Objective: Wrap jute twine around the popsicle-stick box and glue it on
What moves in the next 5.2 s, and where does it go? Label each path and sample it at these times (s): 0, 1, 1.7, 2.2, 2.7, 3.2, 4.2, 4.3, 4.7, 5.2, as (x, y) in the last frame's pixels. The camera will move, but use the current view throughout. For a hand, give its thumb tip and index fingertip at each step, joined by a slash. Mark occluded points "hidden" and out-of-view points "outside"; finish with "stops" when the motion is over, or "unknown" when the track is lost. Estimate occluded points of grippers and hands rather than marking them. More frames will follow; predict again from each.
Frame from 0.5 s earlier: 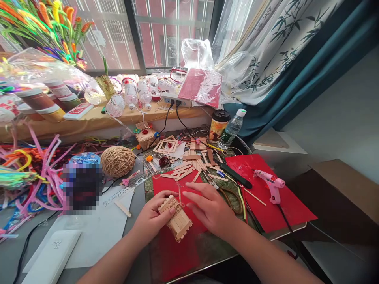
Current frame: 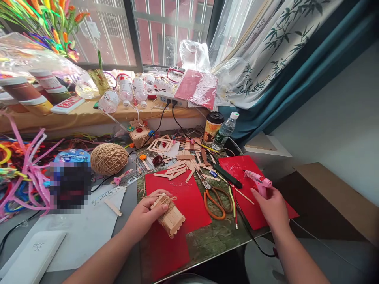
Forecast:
pink hot glue gun: (260, 183) (193, 230) (200, 221) (226, 201) (244, 188) (257, 178) stops
jute twine strand: (172, 198) (171, 199) (171, 199) (171, 200) (172, 200) (158, 200) (167, 193) (170, 192) (173, 188) (173, 190)
left hand: (169, 203)/(172, 208) (168, 206)/(165, 219) (168, 207)/(168, 218) (167, 206)/(164, 219) (168, 205)/(167, 216) (170, 209)/(167, 220) stops
right hand: (253, 189)/(263, 186) (198, 236)/(199, 244) (203, 228)/(202, 233) unknown

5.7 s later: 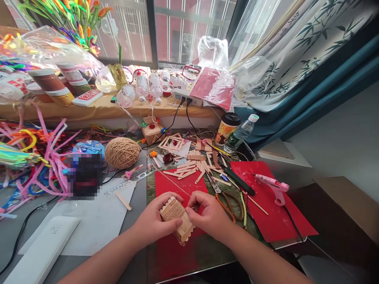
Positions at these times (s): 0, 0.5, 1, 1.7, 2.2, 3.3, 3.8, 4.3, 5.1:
popsicle-stick box: (176, 219) (177, 222) (174, 220) (177, 211) (181, 204) (185, 206) stops
pink hot glue gun: (274, 186) (274, 186) (274, 186) (274, 186) (274, 186) (274, 186) (274, 186) (274, 185) (217, 218)
jute twine strand: (184, 192) (184, 196) (180, 196) (176, 213) (183, 186) (192, 194) (186, 194) (175, 192) (172, 192)
left hand: (183, 219)/(182, 203) (174, 205)/(182, 203) (181, 218)/(180, 207) (177, 227)/(182, 210) (169, 189)/(173, 192) (177, 211)/(178, 203) (179, 211)/(178, 205) (177, 211)/(177, 205) (177, 214)/(176, 210)
right hand: (187, 212)/(191, 212) (186, 215)/(190, 215) (184, 215)/(187, 216) (182, 217)/(184, 221) (178, 212)/(178, 218) (194, 201)/(192, 204) (199, 192)/(193, 188) (269, 193)/(281, 192) (217, 228)/(213, 217)

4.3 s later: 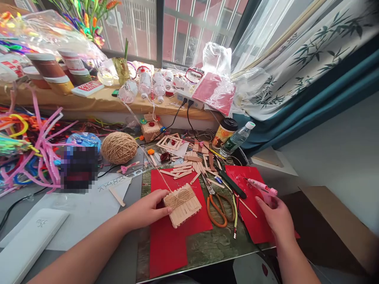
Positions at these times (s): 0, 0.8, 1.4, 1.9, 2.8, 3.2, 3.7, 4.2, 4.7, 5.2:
popsicle-stick box: (182, 205) (181, 206) (181, 205) (181, 206) (182, 206) (182, 206) (182, 206) (182, 206) (178, 211) (180, 206)
pink hot glue gun: (264, 190) (211, 217) (197, 220) (198, 220) (214, 206) (253, 183) (263, 187) (264, 190) stops
jute twine strand: (171, 190) (168, 190) (167, 190) (168, 190) (168, 189) (168, 190) (168, 189) (168, 190) (165, 187) (194, 187)
right hand: (259, 197)/(270, 197) (210, 227)/(207, 217) (204, 226)/(200, 231) (204, 225)/(202, 232) (215, 214)/(207, 202) (250, 191)/(250, 186) (258, 193)/(260, 192) (247, 201)/(251, 192) (168, 197)/(169, 195) (198, 171)/(199, 170)

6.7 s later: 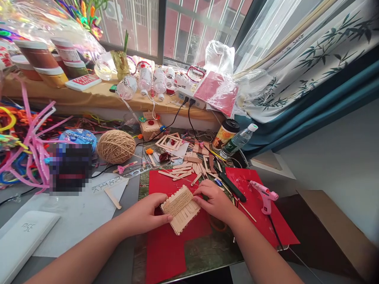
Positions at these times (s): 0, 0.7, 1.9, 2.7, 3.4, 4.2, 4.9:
popsicle-stick box: (181, 209) (179, 208) (168, 219) (172, 216) (171, 221) (174, 223) (161, 228)
jute twine strand: (191, 198) (189, 196) (174, 193) (173, 192) (178, 199) (181, 195) (175, 201)
left hand: (172, 217)/(171, 212) (166, 214)/(171, 205) (175, 207)/(164, 206) (175, 211)/(166, 209) (175, 219)/(171, 207) (171, 214)/(174, 200) (171, 210)/(169, 208)
right hand: (194, 197)/(194, 198) (191, 197)/(188, 193) (182, 204)/(179, 202) (178, 216)/(179, 219) (182, 216)/(186, 219) (185, 219)/(188, 222) (168, 233)/(162, 233)

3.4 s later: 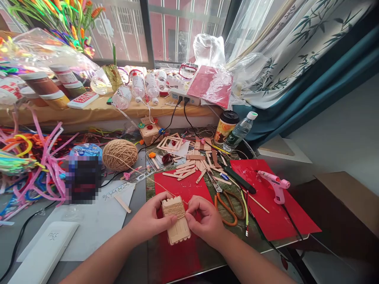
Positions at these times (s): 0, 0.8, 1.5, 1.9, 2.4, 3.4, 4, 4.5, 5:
popsicle-stick box: (176, 220) (178, 222) (167, 228) (179, 219) (181, 217) (181, 217) (182, 217) (187, 214) (186, 223)
jute twine strand: (181, 198) (183, 194) (178, 200) (193, 194) (192, 195) (183, 193) (181, 192) (170, 191) (167, 191)
left hand: (179, 217)/(175, 207) (174, 213)/(178, 199) (175, 210)/(173, 208) (171, 207)/(174, 203) (185, 214)/(182, 198) (185, 213)/(173, 210) (186, 212)/(174, 209) (183, 218)/(181, 206) (174, 221)/(184, 196)
right hand: (187, 214)/(191, 217) (188, 217)/(192, 219) (174, 231)/(167, 232) (195, 216)/(192, 218) (196, 214)/(196, 216) (199, 211)/(200, 213) (199, 209)/(200, 210) (200, 208)/(202, 207) (194, 220)/(197, 217)

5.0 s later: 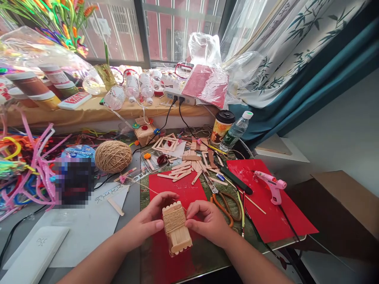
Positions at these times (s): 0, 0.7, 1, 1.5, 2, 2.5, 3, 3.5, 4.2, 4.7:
popsicle-stick box: (177, 227) (161, 219) (161, 219) (168, 216) (170, 215) (173, 213) (171, 216) (183, 213) (178, 213) (178, 213)
jute twine strand: (159, 194) (166, 219) (166, 193) (185, 188) (187, 191) (183, 192) (182, 191) (185, 192) (183, 206) (187, 199)
left hand: (164, 226)/(177, 199) (159, 219)/(162, 204) (161, 214)/(166, 198) (158, 218)/(164, 204) (162, 216)/(164, 206) (178, 210)/(173, 201) (178, 210)/(170, 205) (177, 215)/(179, 202) (173, 212)/(175, 193) (185, 231)/(180, 188)
right hand: (186, 224)/(190, 220) (169, 217)/(171, 220) (161, 221)/(158, 224) (182, 212)/(179, 214) (190, 206)/(188, 210) (186, 206)/(186, 210) (186, 209)/(186, 212) (192, 207)/(193, 208) (188, 206)/(188, 206) (188, 206)/(187, 207)

